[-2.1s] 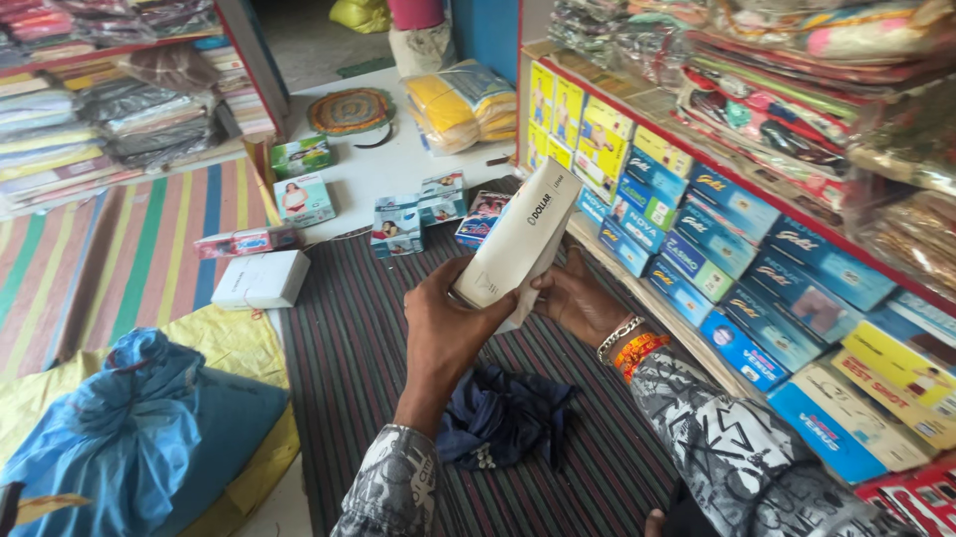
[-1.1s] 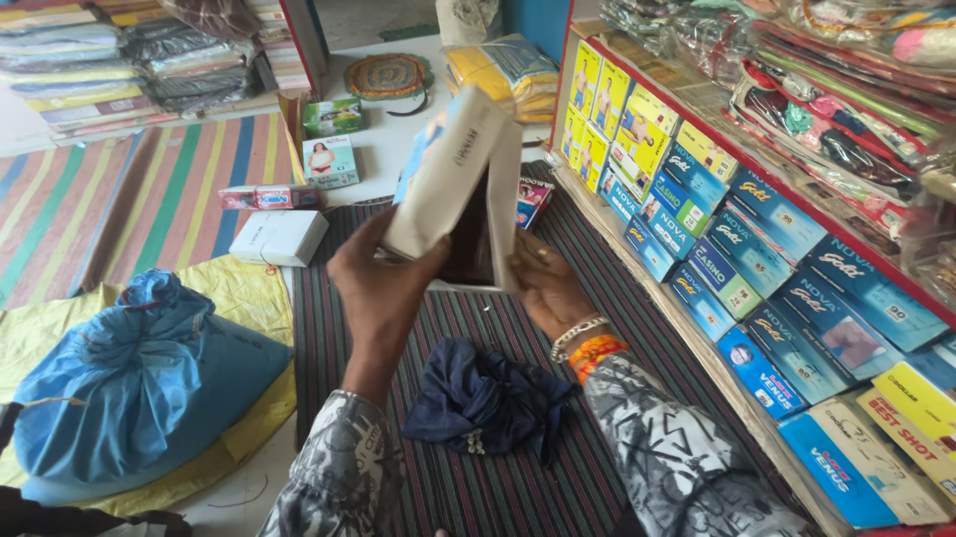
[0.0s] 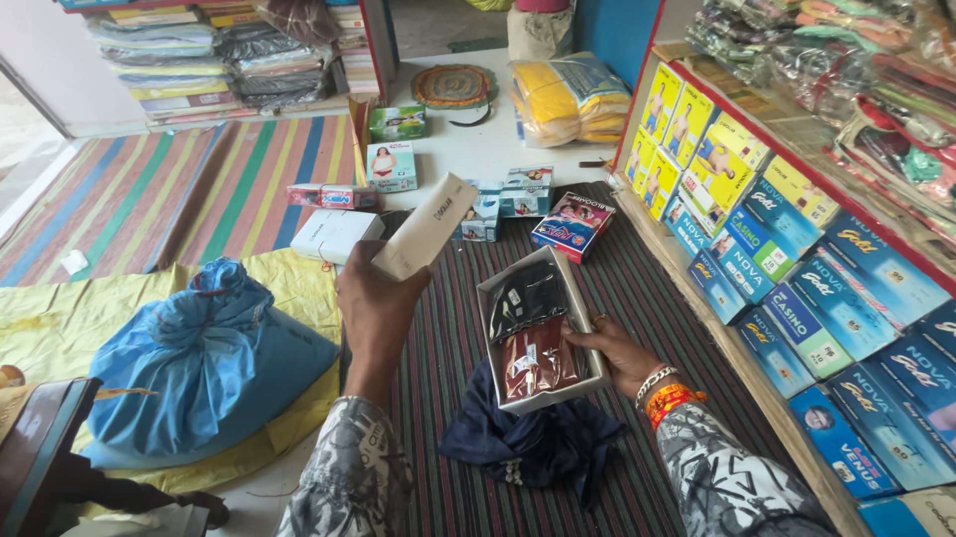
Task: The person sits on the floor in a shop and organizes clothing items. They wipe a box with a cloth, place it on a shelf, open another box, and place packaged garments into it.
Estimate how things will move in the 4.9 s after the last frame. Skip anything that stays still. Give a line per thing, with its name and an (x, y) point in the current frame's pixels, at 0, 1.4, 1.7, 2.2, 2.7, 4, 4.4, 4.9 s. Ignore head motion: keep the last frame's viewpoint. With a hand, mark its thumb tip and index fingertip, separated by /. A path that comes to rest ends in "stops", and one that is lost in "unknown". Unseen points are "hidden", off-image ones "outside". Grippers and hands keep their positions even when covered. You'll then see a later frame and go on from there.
blue and white Dollar box lid: (426, 225) (406, 319) (387, 324) (404, 336) stops
white cardboard box base: (538, 328) (556, 271) (565, 256) (513, 280) (590, 260) (710, 263) (711, 277) (657, 267)
navy blue cloth: (530, 437) (530, 437) (530, 437) (530, 437) (530, 437) (550, 366) (614, 310) (671, 361)
maroon packaged garment: (538, 358) (442, 404) stops
black packaged garment: (529, 301) (546, 302) (556, 294) (497, 293) (461, 346) hidden (465, 357) (465, 357)
left hand: (428, 272)/(388, 248) (419, 338)/(389, 307) (446, 342)/(418, 311) (489, 307)/(471, 283) (473, 326)/(452, 297) (493, 286)/(477, 301) (555, 198)/(557, 190) (647, 359)/(662, 269)
right hand: (568, 332)/(564, 324) (556, 288)/(581, 266) (550, 286)/(589, 256) (531, 303)/(542, 272) (590, 293)/(632, 243) (734, 279)/(733, 261) (758, 304)/(748, 280) (701, 319)/(692, 275)

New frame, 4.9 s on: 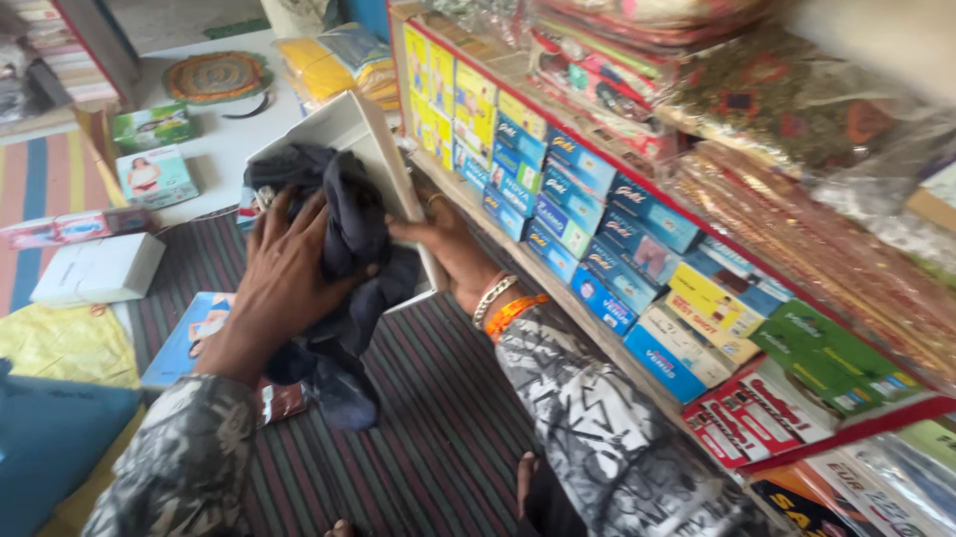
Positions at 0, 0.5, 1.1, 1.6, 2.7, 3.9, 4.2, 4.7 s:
white cardboard box base: (351, 194) (372, 244) (356, 260) (321, 250) (284, 214) (317, 187) (306, 185) (325, 186)
navy blue cloth: (344, 261) (223, 265) (276, 258) (255, 249) (338, 293) (373, 292) (346, 275) (341, 294)
left hand: (363, 272)/(339, 192) (170, 210)/(151, 207) (323, 212)/(300, 190) (333, 223)/(314, 176) (399, 274)/(386, 249) (407, 268)/(403, 231) (388, 255)/(383, 227) (390, 294)/(395, 280)
right hand: (389, 226)/(394, 196) (408, 225)/(407, 207) (365, 237)/(355, 206) (367, 223)/(370, 237) (370, 201)/(376, 190) (424, 159)/(407, 158) (397, 167)/(401, 150) (409, 148)/(427, 133)

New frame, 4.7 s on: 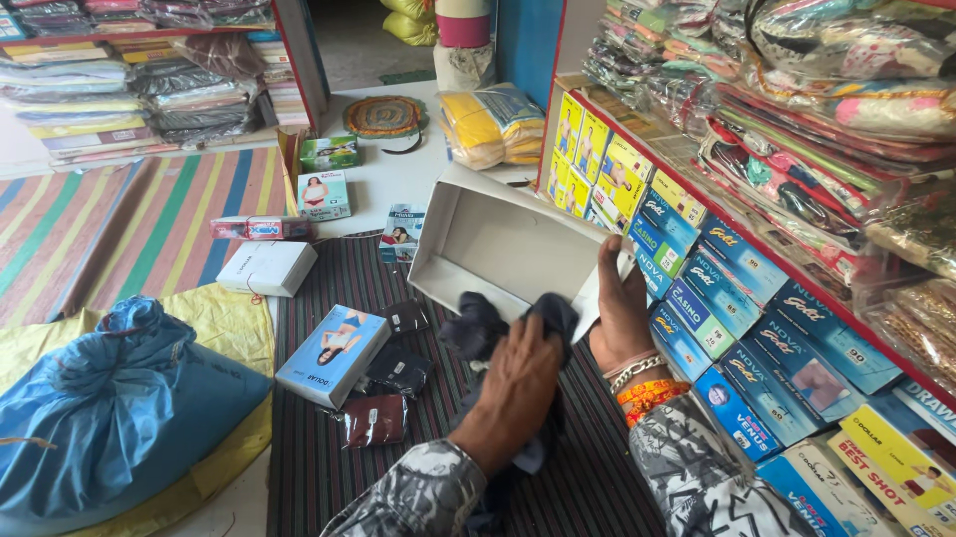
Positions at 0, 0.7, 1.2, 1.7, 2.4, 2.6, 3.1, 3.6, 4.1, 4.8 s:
white cardboard box base: (511, 254) (521, 271) (562, 285) (509, 216) (559, 217) (532, 225) (536, 227) (545, 221) (547, 264) (541, 237)
navy blue cloth: (511, 365) (477, 398) (438, 391) (456, 409) (468, 380) (497, 373) (498, 373) (512, 374) (483, 390) (513, 389)
left hand: (542, 368)/(550, 354) (460, 324)/(465, 305) (429, 270)/(420, 287) (438, 282)/(422, 291) (488, 295)/(474, 271) (557, 364)/(558, 322) (563, 353)/(559, 314) (571, 362)/(568, 311) (482, 281)/(470, 284) (488, 278)/(511, 297)
right hand: (613, 237)/(618, 219) (617, 238)/(616, 221) (614, 234)/(638, 240) (593, 270)/(646, 224) (589, 263)/(576, 255) (594, 256)/(562, 264) (603, 257)/(580, 249) (612, 252)/(573, 269) (602, 265)/(620, 275) (595, 272)/(593, 270)

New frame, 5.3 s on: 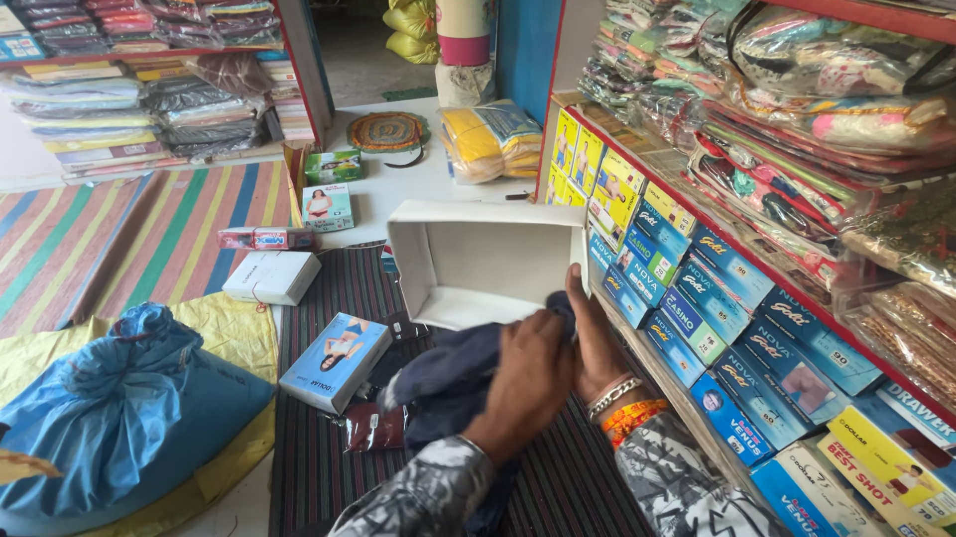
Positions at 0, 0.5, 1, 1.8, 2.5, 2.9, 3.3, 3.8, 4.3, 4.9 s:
white cardboard box base: (490, 264) (527, 261) (552, 266) (566, 245) (630, 243) (580, 297) (535, 306) (557, 332) (555, 324) (536, 385)
navy blue cloth: (463, 385) (493, 413) (504, 425) (556, 417) (475, 418) (455, 374) (485, 393) (528, 362) (530, 344) (469, 354)
left hand: (563, 344)/(559, 324) (509, 312)/(503, 303) (520, 331)/(509, 314) (579, 344)/(572, 330) (446, 305)/(441, 309) (400, 248)/(447, 251) (514, 283)/(469, 263) (564, 303)/(519, 250) (560, 313)/(524, 266) (513, 294)/(492, 265)
right hand: (585, 270)/(561, 272) (605, 269)/(572, 260) (647, 257)/(624, 245) (615, 265)/(575, 272) (671, 244)/(702, 252) (614, 292)/(595, 290) (590, 284)/(620, 268) (579, 271)/(534, 266) (588, 276)/(547, 266) (553, 286)/(533, 263)

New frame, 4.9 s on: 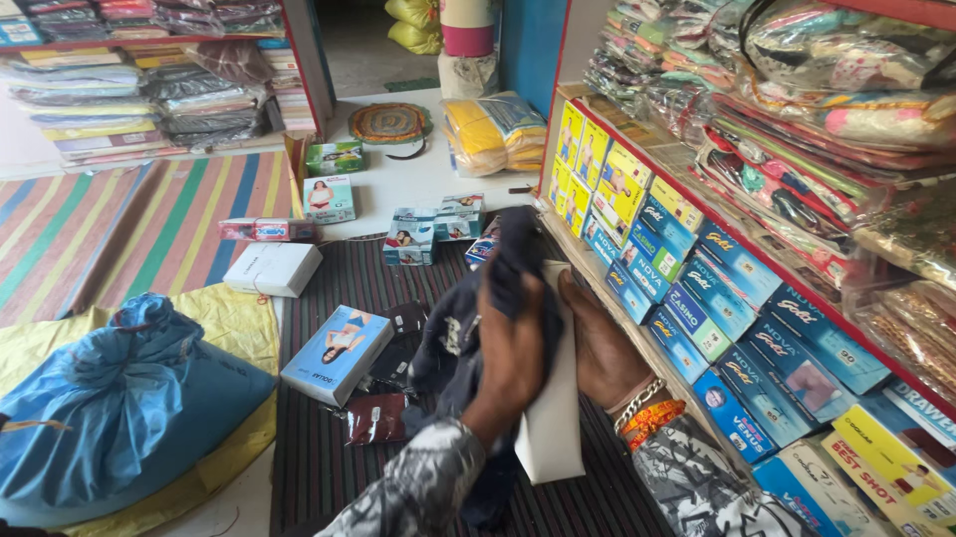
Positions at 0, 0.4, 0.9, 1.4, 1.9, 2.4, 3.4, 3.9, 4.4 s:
white cardboard box base: (548, 376) (511, 383) (572, 291) (568, 373) (549, 295) (547, 279) (522, 320) (574, 279) (599, 266)
navy blue cloth: (481, 343) (475, 289) (574, 348) (515, 339) (508, 385) (551, 351) (482, 359) (499, 357) (457, 405)
left hand: (527, 284)/(506, 254) (467, 257)/(471, 249) (581, 347)/(574, 278) (562, 318)/(543, 274) (524, 265)/(496, 225) (587, 350)/(561, 292) (461, 231)/(462, 226) (537, 287)/(499, 256) (452, 299)/(437, 307)
right hand: (569, 277)/(548, 253) (566, 301)/(510, 308) (609, 268)/(568, 257) (606, 285)/(576, 274) (558, 298)/(516, 303) (589, 272)/(553, 265) (547, 306)/(532, 282) (634, 267)/(583, 254) (642, 266)/(630, 242)

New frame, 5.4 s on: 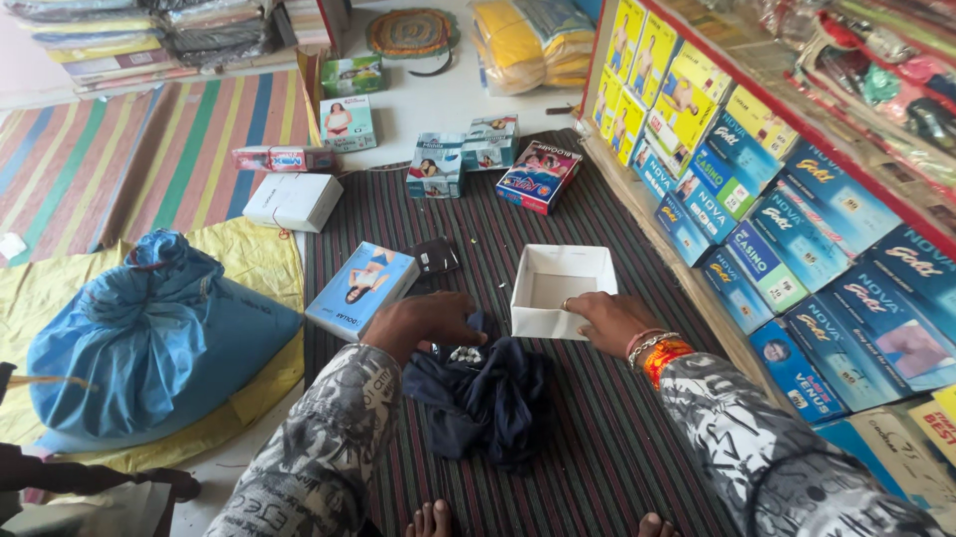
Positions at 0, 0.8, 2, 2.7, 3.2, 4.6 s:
white cardboard box base: (563, 289) (582, 329) stops
navy blue cloth: (478, 395) (478, 391) (402, 411) (410, 401) (382, 355) (498, 371)
maroon packaged garment: hidden hidden (416, 353) (439, 326) (477, 283) (609, 299)
left hand: (482, 339)/(470, 307) (442, 355)/(440, 329) (342, 389)/(326, 390) (361, 385)/(357, 368) (302, 274)/(325, 296) (525, 233)/(523, 247)
right hand: (581, 330)/(566, 304) (524, 384)/(516, 356) (429, 351)/(428, 336) (451, 336)/(454, 314) (510, 254)/(507, 244) (673, 253)/(656, 229)

